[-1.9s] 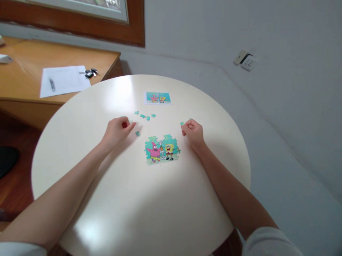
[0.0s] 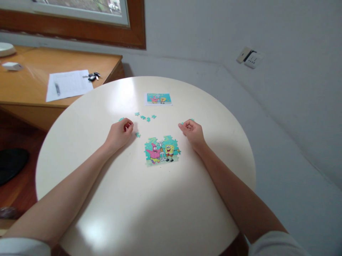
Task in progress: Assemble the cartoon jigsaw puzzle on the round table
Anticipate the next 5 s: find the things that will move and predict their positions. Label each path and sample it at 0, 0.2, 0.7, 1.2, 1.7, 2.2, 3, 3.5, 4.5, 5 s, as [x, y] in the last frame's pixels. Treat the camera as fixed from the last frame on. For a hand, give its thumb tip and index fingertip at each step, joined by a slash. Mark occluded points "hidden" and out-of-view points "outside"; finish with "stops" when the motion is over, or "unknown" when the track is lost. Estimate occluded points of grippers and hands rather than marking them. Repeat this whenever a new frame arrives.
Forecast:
pale green corner jigsaw piece: hidden hidden hidden hidden hidden hidden hidden [128, 125] [149, 134] [158, 142]
left hand: [132, 126]/[133, 127] [132, 127]/[133, 128] [128, 123]/[130, 123] [115, 117]/[120, 115] [114, 118]/[116, 110] [126, 125]/[131, 125] [129, 126]/[132, 127] [128, 126]/[131, 125] [151, 134]/[150, 135] [154, 145]/[156, 144]
right hand: [177, 124]/[184, 130] [181, 121]/[183, 127] [184, 119]/[186, 127] [183, 119]/[186, 125] [182, 124]/[184, 123] [181, 125]/[182, 124] [180, 126]/[182, 125] [180, 125]/[181, 126] [177, 129]/[176, 128] [160, 145]/[158, 143]

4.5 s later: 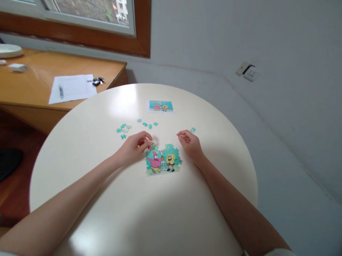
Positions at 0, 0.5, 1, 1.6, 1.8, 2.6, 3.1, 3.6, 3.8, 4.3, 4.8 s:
partly assembled cartoon jigsaw puzzle: [163, 159] [163, 159] [164, 160] [163, 163] stops
pale green corner jigsaw piece: [151, 142] [160, 151] [173, 137] [177, 134] [175, 136] [174, 151] [173, 151] [173, 151] [173, 152] [173, 151] [176, 155]
left hand: [152, 143]/[151, 143] [155, 154]/[157, 153] [158, 160]/[167, 150] [162, 171]/[168, 160] [159, 170]/[162, 159] [162, 168]/[167, 152] [164, 168]/[167, 151] [166, 168]/[168, 152] [167, 167]/[169, 151] [167, 171]/[165, 155] [163, 166]/[159, 158]
right hand: [179, 137]/[177, 137] [162, 154]/[159, 152] [173, 140]/[175, 140] [177, 135]/[179, 137] [174, 137]/[177, 139] [172, 151]/[175, 153] [173, 151]/[174, 153] [173, 151]/[175, 153] [173, 151]/[175, 152] [177, 150]/[167, 150] [179, 152]/[171, 153]

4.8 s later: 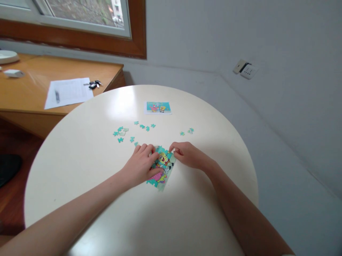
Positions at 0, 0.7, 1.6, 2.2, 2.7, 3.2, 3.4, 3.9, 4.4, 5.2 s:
partly assembled cartoon jigsaw puzzle: [159, 167] [156, 162] [158, 165] [158, 165] [158, 165] [158, 165] [158, 165] [158, 165] [160, 163] [161, 160]
pale green corner jigsaw piece: [173, 157] [170, 174] [176, 176] [176, 176] [176, 176] [176, 176] [176, 176] [176, 176] hidden hidden
small green and turquoise jigsaw piece: [190, 132] [190, 132] [190, 132] [190, 132] [189, 131] [189, 132] [188, 133] [186, 134] [159, 144] [158, 147]
left hand: [161, 168]/[157, 160] [157, 165]/[160, 161] [161, 173]/[160, 162] [160, 171]/[163, 160] [161, 172]/[164, 159] [162, 173]/[167, 159] [162, 174]/[168, 160] [163, 172]/[167, 159] [165, 173]/[167, 158] [166, 174]/[166, 159]
right hand: [177, 153]/[169, 154] [180, 145]/[173, 146] [189, 133]/[187, 125] [190, 130]/[190, 126] [188, 131]/[189, 130] [188, 133]/[188, 133] [187, 134]/[187, 135] [186, 135]/[182, 131] [157, 143]/[159, 141] [156, 148]/[158, 146]

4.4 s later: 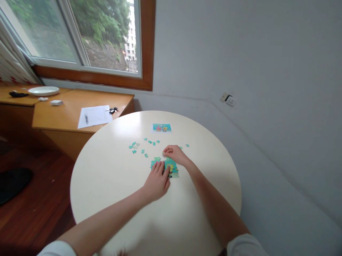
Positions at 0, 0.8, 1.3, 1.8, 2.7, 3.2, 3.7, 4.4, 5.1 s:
small turquoise jigsaw piece: [188, 146] [188, 146] [188, 146] [188, 146] [171, 147] [166, 156] [165, 157] [166, 158] hidden
left hand: [168, 179]/[169, 167] [169, 180]/[169, 168] [168, 180]/[169, 168] [170, 177]/[166, 163] [170, 178]/[168, 165] [170, 178]/[166, 164] [170, 178]/[166, 164] [163, 165]/[165, 160] [148, 152]/[149, 152]
right hand: [162, 155]/[163, 153] [161, 159]/[163, 158] [161, 160]/[162, 158] [187, 141]/[186, 140] [169, 149]/[169, 146] [165, 159]/[164, 158] [164, 158]/[163, 159] [166, 149]/[164, 148] [159, 162]/[158, 153]

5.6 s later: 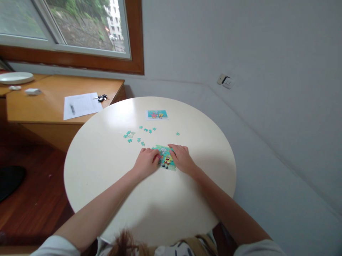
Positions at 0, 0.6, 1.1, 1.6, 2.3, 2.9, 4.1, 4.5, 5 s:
partly assembled cartoon jigsaw puzzle: [163, 157] [157, 163] [156, 164] [155, 168] [154, 165] [155, 164] [161, 157] stops
left hand: [158, 156]/[159, 160] [158, 159]/[162, 160] [152, 180]/[157, 172] [151, 173]/[156, 166] [159, 181]/[161, 169] [161, 173]/[159, 161] [175, 164]/[165, 152] [172, 154]/[165, 143] [174, 157]/[167, 143]
right hand: [170, 150]/[167, 146] [167, 150]/[161, 152] [162, 148]/[154, 151] [175, 170]/[168, 173] [155, 152]/[143, 150] [173, 162]/[163, 161] [176, 134]/[174, 133] [178, 134]/[176, 133] [178, 133]/[176, 132]

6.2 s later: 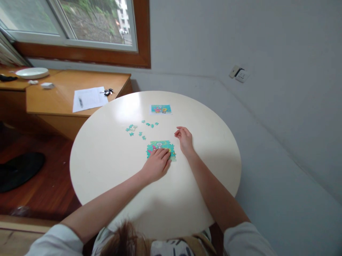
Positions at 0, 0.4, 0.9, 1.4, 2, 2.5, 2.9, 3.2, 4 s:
left hand: [170, 160]/[172, 155] [170, 160]/[173, 155] [170, 160]/[172, 155] [168, 159]/[172, 155] [143, 140]/[147, 137] [145, 144]/[151, 142] [144, 142]/[149, 143] [142, 141]/[146, 142] [146, 143]/[148, 145]
right hand: [180, 129]/[177, 128] [179, 128]/[177, 129] [178, 128]/[177, 129] [176, 130]/[178, 134] [179, 130]/[179, 133] [195, 125]/[196, 129] [181, 131]/[182, 128] [180, 133]/[179, 131] [181, 134]/[180, 133]

